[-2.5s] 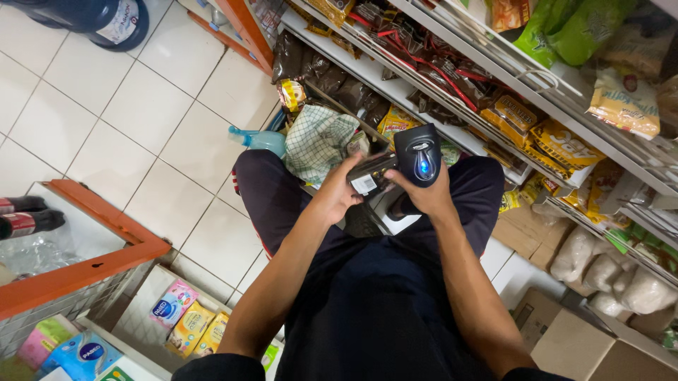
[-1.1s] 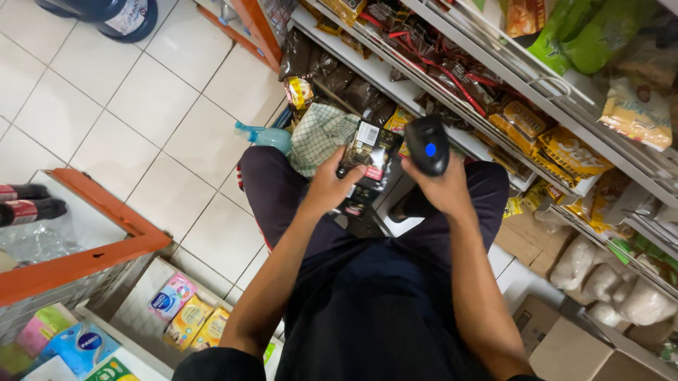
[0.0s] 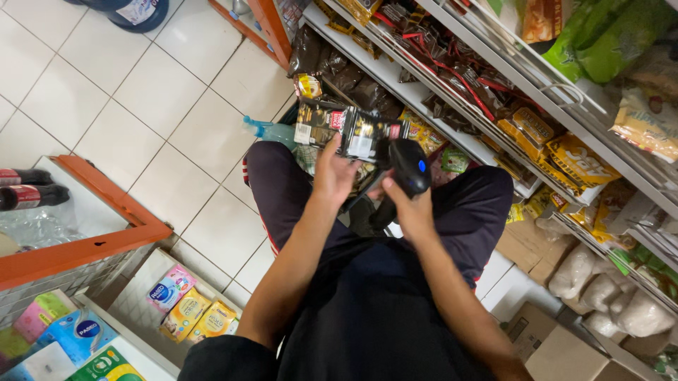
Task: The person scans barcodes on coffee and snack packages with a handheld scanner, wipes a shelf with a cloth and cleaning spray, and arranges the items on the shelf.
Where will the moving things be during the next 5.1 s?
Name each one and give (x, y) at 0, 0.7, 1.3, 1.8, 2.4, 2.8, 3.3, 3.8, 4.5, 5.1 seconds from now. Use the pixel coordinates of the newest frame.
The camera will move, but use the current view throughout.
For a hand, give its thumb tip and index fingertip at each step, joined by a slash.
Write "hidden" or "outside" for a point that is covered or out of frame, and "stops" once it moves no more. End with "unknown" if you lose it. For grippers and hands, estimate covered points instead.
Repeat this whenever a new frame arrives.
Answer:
black handheld barcode scanner: (409, 167) (385, 184) (435, 151) (418, 156) (331, 153) (384, 149) (409, 184) (415, 155) (451, 161) (480, 179)
strip of black coffee sachets: (351, 132) (357, 127) (357, 135) (335, 142) (303, 169) (315, 171) (366, 187) (372, 177) (385, 198) (383, 181)
green-and-white checkered cloth: (309, 157) (309, 157) (309, 157) (309, 157) (340, 130) (352, 149) (420, 139) (410, 153) (432, 148) (432, 167)
left hand: (336, 139)/(341, 129) (344, 135)/(361, 124) (339, 137)/(345, 128) (304, 131)/(318, 121) (292, 170)/(286, 158) (304, 161)/(302, 149) (373, 174)/(359, 145) (381, 172)/(378, 145) (388, 183)/(374, 150) (369, 161)/(378, 168)
right hand: (384, 181)/(387, 171) (359, 199)/(363, 195) (409, 155)/(419, 147) (397, 161)/(406, 152) (332, 168)/(338, 152) (370, 168)/(377, 159) (389, 202)/(402, 175) (391, 164)/(419, 134) (413, 159)/(428, 160) (431, 189)/(444, 172)

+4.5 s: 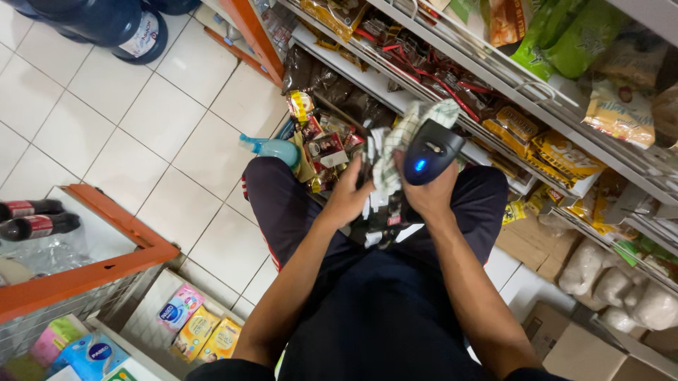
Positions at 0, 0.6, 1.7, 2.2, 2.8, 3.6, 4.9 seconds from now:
black handheld barcode scanner: (431, 153) (463, 170) (422, 159) (403, 164) (379, 162) (401, 166) (409, 159)
strip of black coffee sachets: (376, 196) (370, 180) (361, 175) (343, 188) (326, 195) (339, 171) (368, 181)
green-and-white checkered cloth: (408, 143) (418, 159) (364, 180) (349, 161) (332, 157) (318, 153) (318, 153)
left hand: (377, 181)/(361, 150) (355, 161)/(364, 167) (360, 166)/(367, 155) (327, 158)/(336, 157) (301, 171)/(307, 172) (311, 160)/(318, 154) (349, 167)/(370, 194)
right hand: (395, 156)/(410, 155) (416, 183)/(429, 166) (385, 173)/(398, 165) (382, 189)/(396, 170) (367, 180)/(376, 161) (382, 185)/(383, 171) (376, 177)/(386, 145)

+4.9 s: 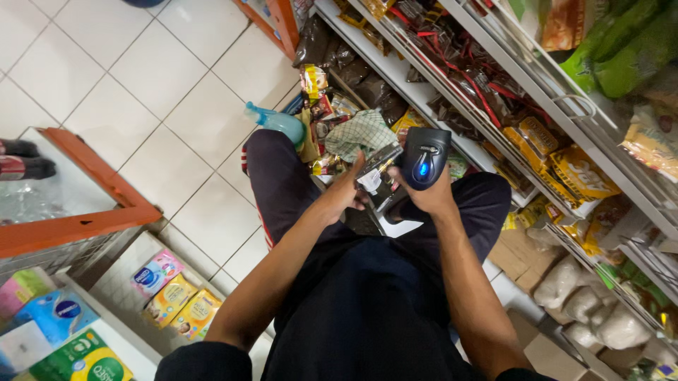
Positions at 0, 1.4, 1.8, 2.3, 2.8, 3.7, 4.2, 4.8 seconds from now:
black handheld barcode scanner: (425, 158) (412, 152) (416, 154) (432, 156) (418, 155) (387, 181) (410, 157) (489, 133)
strip of black coffee sachets: (376, 173) (365, 177) (364, 185) (362, 181) (358, 187) (348, 163) (359, 129) (418, 123)
left hand: (358, 155)/(373, 186) (364, 193)/(337, 148) (347, 160)/(351, 141) (360, 171)/(363, 161) (360, 189)/(380, 164) (347, 171)/(354, 136) (361, 152)/(343, 119) (378, 141)/(363, 89)
right hand: (388, 170)/(404, 140) (375, 167)/(386, 164) (376, 170)/(395, 160) (392, 167)/(402, 154) (386, 169)/(401, 159) (392, 206)/(392, 181) (408, 159)/(394, 163) (430, 162)/(460, 114)

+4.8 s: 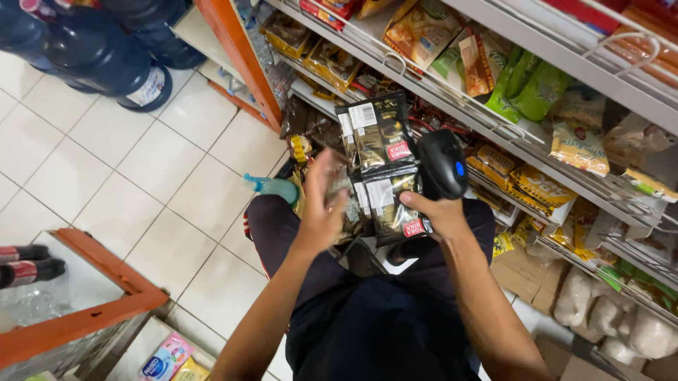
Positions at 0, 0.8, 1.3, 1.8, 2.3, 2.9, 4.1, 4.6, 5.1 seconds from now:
black handheld barcode scanner: (444, 165) (469, 170) (512, 94) outside outside outside outside outside outside
strip of black coffee sachets: (383, 167) (396, 143) (431, 36) outside outside outside outside outside outside
left hand: (348, 187)/(328, 149) (374, 134)/(358, 99) (406, 54)/outside outside outside outside outside outside outside
right hand: (400, 198)/(417, 154) (415, 199)/(437, 159) (438, 121)/(465, 85) outside outside outside (425, 4)/outside (413, 15)/outside (415, 22)/outside

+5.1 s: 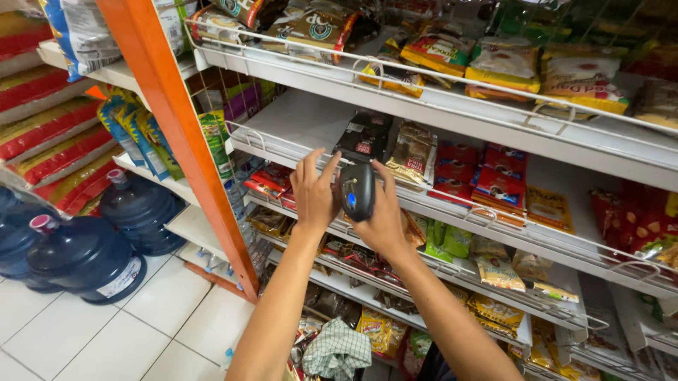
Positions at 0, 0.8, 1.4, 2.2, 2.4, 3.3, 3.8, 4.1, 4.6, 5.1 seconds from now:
black handheld barcode scanner: (357, 192) (363, 338) (369, 357) (381, 359) (377, 357) (323, 341) (283, 371) (313, 350) (334, 344) (350, 345)
green-and-white checkered cloth: (337, 349) (337, 349) (338, 347) (308, 362) stops
blue spray bottle: (253, 350) (253, 350) (253, 350) (253, 350) (253, 350) (254, 354) (224, 353) (221, 353) (244, 338) (283, 369)
yellow cloth: hidden (287, 361) (287, 361) (287, 361) (287, 361) (287, 361) (280, 351) (294, 347) (318, 340) (326, 344)
left hand: (337, 174)/(337, 155) (333, 357)/(332, 349) (337, 370)/(341, 362) (314, 361)/(314, 344) (323, 372)/(320, 355) (254, 356)/(239, 363) (229, 356)/(219, 356) (224, 361)/(218, 357) (262, 343)/(251, 341) (299, 348)/(295, 347)
right hand: (350, 211)/(359, 173) (349, 350)/(356, 348) (358, 368)/(364, 369) (368, 378)/(371, 364) (365, 376)/(369, 364) (319, 357)/(326, 340) outside (307, 361)/(309, 360) (327, 357)/(329, 354) (344, 360)/(344, 354)

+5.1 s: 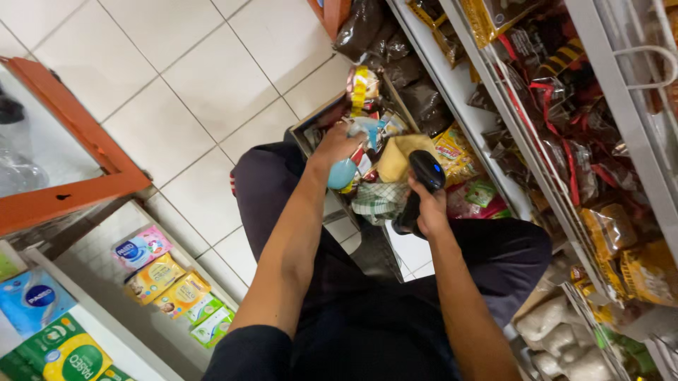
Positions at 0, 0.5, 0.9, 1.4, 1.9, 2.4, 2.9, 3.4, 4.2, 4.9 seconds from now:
black handheld barcode scanner: (426, 171) (440, 168) (374, 124) (382, 128) (363, 147) (410, 130) (433, 124) (434, 141) (514, 241) (520, 260)
blue spray bottle: (347, 161) (367, 171) (360, 183) (331, 125) (331, 126) (322, 127) stops
yellow cloth: (402, 156) (424, 151) (383, 110) (395, 116) (383, 121) (398, 102) (401, 113) (354, 134) stops
red-and-white coffee sachets: (370, 157) (370, 157) (370, 157) (370, 157) (370, 157) (369, 159) (385, 181) (380, 185) (489, 240) (502, 270)
left hand: (366, 135)/(358, 127) (372, 138)/(363, 138) (355, 148)/(351, 152) (331, 114)/(323, 105) (330, 126)/(315, 119) (381, 165)/(366, 143) (408, 195)/(394, 189) (377, 175)/(375, 171) (451, 230)/(450, 204) (451, 226)/(463, 226)
right hand: (411, 182)/(413, 174) (416, 176)/(428, 160) (369, 141)/(373, 136) (375, 144)/(381, 132) (361, 162)/(368, 135) (393, 144)/(397, 129) (414, 147)/(424, 130) (411, 158)/(415, 150) (469, 236)/(487, 225) (476, 258)/(493, 247)

